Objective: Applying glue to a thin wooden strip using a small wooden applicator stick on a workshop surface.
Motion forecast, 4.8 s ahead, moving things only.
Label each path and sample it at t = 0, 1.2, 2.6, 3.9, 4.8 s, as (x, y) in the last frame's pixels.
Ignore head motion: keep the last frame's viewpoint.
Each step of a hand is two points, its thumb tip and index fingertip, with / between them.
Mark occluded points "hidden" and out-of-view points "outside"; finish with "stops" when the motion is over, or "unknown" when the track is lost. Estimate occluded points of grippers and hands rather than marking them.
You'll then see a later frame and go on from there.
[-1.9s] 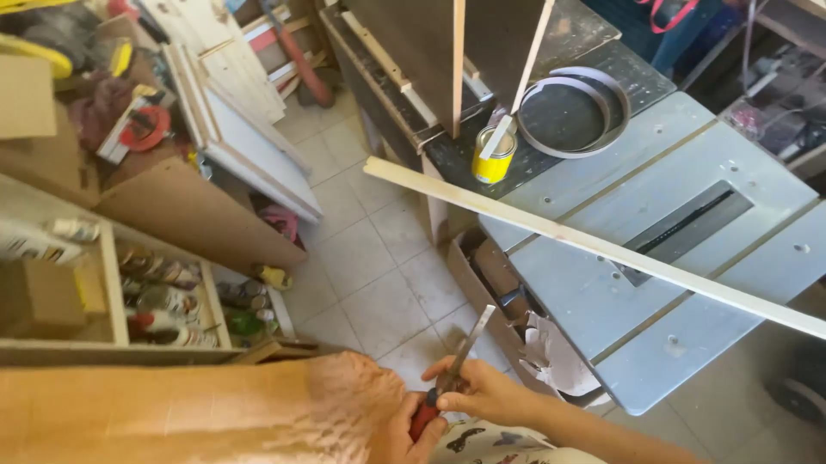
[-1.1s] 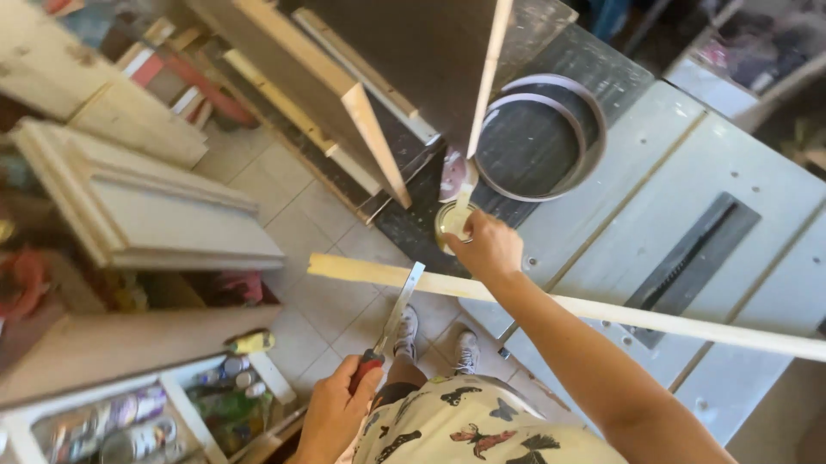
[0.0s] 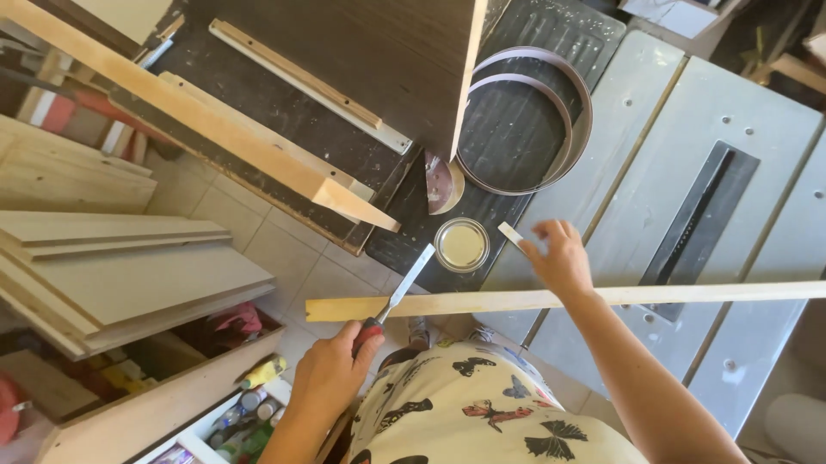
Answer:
red-handled chisel: (385, 311) (406, 302) (375, 292) (376, 283) (380, 322)
yellow glue can: (461, 245) (458, 257) stops
small wooden applicator stick: (514, 237) (527, 249) stops
left hand: (378, 337)/(362, 352) (407, 322)/(375, 335) (372, 297)/(345, 321) (375, 286)/(335, 312) (377, 308)/(362, 352)
right hand: (524, 243)/(534, 233) (455, 287)/(456, 229) stops

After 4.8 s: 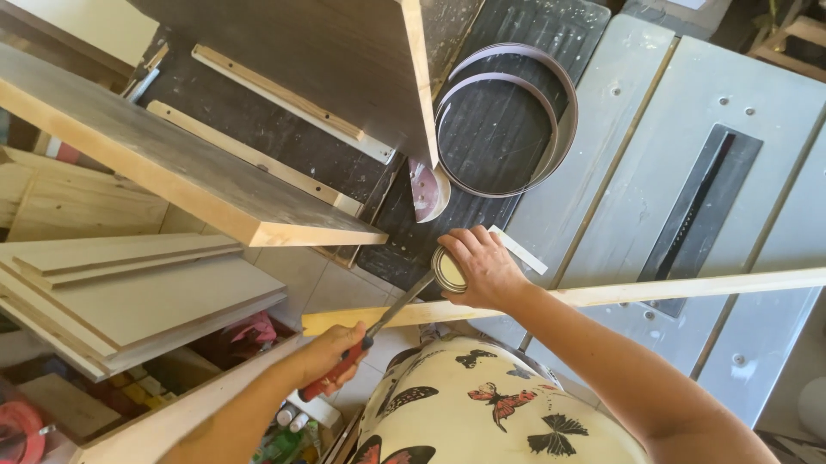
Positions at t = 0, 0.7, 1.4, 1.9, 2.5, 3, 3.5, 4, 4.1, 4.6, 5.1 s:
red-handled chisel: (368, 335) (409, 259) (424, 255) stops
yellow glue can: (450, 268) (451, 274) (444, 282) (447, 278) (447, 278) (450, 281) (452, 277) (452, 277) (455, 274) (459, 268) (467, 259)
round metal can lid: (450, 268) (451, 275) (447, 283) (447, 279) (448, 280) (452, 282) (456, 279) (457, 275) (459, 271) (526, 245) (602, 226)
left hand: (366, 321)/(354, 365) (406, 287)/(392, 266) (446, 283)/(445, 249) (453, 281)/(445, 255) (452, 283)/(451, 255) (463, 287)/(451, 265) (464, 287)/(452, 255) (466, 287)/(448, 248) (466, 289)/(448, 245) (474, 295)/(449, 243) (489, 288)/(456, 234)
right hand: (444, 297)/(441, 239) (457, 300)/(432, 260) (437, 293)/(431, 269) (436, 290)/(437, 270) (438, 290)/(437, 272) (438, 290)/(435, 270) (440, 289)/(439, 271) (444, 300)/(439, 249) (458, 298)/(445, 244) (517, 263)/(533, 210) (657, 223)/(608, 213)

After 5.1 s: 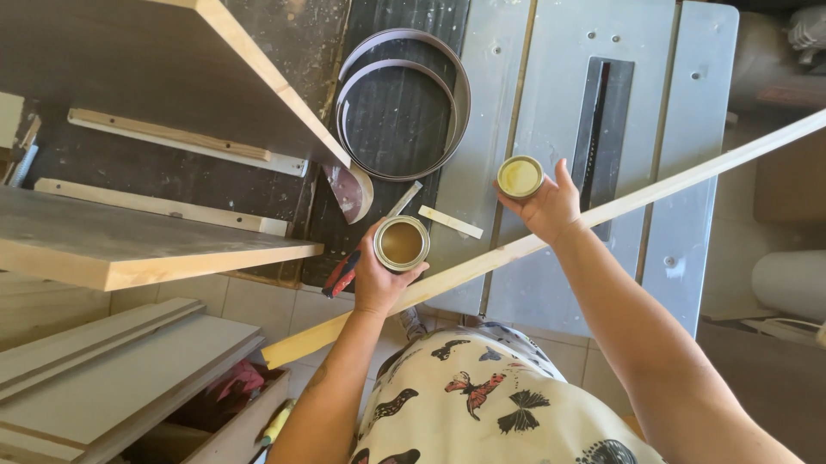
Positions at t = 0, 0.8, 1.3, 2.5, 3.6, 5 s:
thin flexible edge-banding strip: hidden hidden (409, 101) (500, 364) (551, 238) (583, 224)
left hand: (429, 265)/(382, 222) (420, 305)/(418, 306) (406, 344)/(407, 344) (410, 401)/(391, 337) (394, 300)/(387, 296) (475, 225)/(478, 229)
right hand: (563, 159)/(520, 163) (469, 207)/(472, 206) (436, 164)/(433, 161) (455, 379)/(435, 358) (598, 221)/(603, 193) (462, 286)/(459, 290)

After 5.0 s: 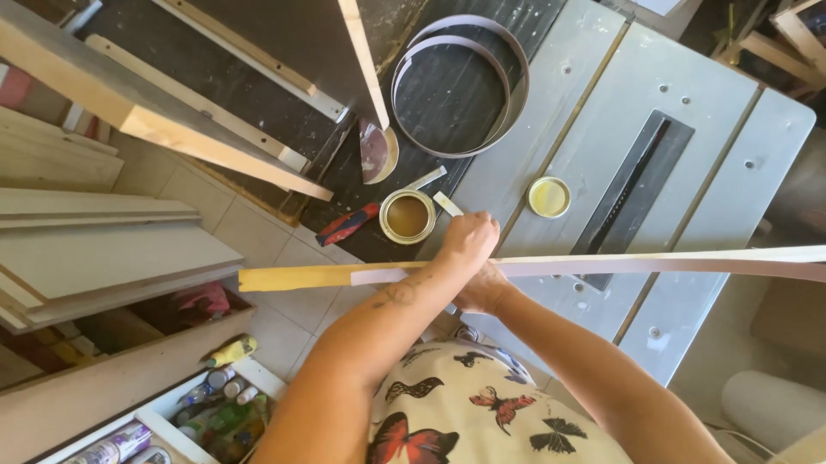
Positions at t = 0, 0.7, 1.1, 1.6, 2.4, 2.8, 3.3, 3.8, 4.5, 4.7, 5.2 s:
small wooden applicator stick: (450, 206) (411, 201) (402, 211) (387, 213) (380, 225) (382, 222) (385, 233) (381, 215) (358, 280) (362, 308) (358, 291)
left hand: (486, 229)/(486, 233) (402, 195)/(406, 186) (402, 206)/(400, 196) (377, 206)/(370, 197) (366, 235)/(357, 222) (357, 229)/(360, 232) (378, 245)/(364, 225) (355, 233)/(362, 222) (363, 311)/(358, 299) (367, 334)/(362, 324) (362, 314)/(359, 304)
right hand: (450, 283)/(446, 286) (435, 292)/(418, 277) (437, 295)/(419, 277) (436, 294)/(420, 277) (434, 295)/(418, 277) (434, 296)/(418, 278) (435, 295)/(418, 277) stops

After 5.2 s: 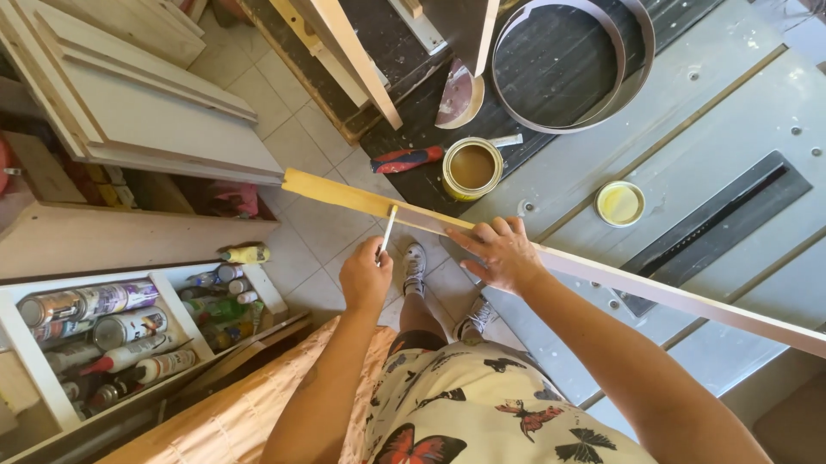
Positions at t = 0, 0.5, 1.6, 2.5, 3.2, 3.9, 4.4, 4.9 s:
small wooden applicator stick: (387, 231) (384, 230) (385, 226) (453, 243) (484, 253) (483, 250) (523, 270) (572, 278)
thin flexible edge-banding strip: (616, 280) (613, 279) (612, 279) (618, 278) (614, 279) (623, 282) (638, 285) (631, 283)
left hand: (383, 255)/(383, 245) (377, 256)/(379, 246) (377, 253)/(381, 239) (436, 270)/(442, 259) (466, 280)/(472, 269) (469, 282)/(472, 273) (512, 298)/(519, 287) (553, 308)/(560, 296)
right hand: (464, 263)/(450, 232) (463, 262)/(451, 233) (463, 262)/(451, 233) (498, 269)/(488, 255) (547, 263)/(525, 255) (621, 291)/(599, 280) stops

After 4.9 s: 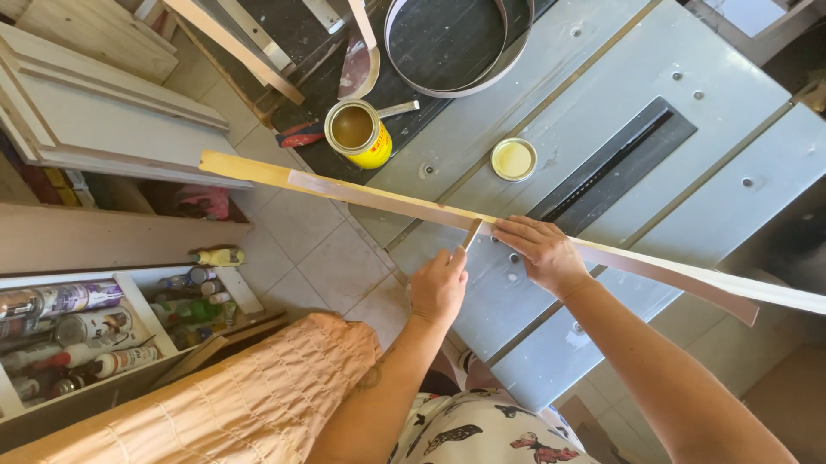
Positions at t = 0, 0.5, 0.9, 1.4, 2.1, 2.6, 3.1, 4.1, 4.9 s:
small wooden applicator stick: (471, 236) (473, 237) (462, 238) (459, 235) (493, 245) (467, 238) (497, 251) (460, 247) (492, 248)
left hand: (456, 267)/(460, 254) (457, 267)/(463, 253) (451, 270)/(456, 255) (448, 263)/(453, 249) (479, 273)/(486, 262) (460, 270)/(462, 254) (482, 276)/(490, 264) (454, 275)/(458, 261) (488, 273)/(486, 256)
right hand: (518, 240)/(494, 233) (517, 241)/(499, 234) (555, 251)/(542, 243) stops

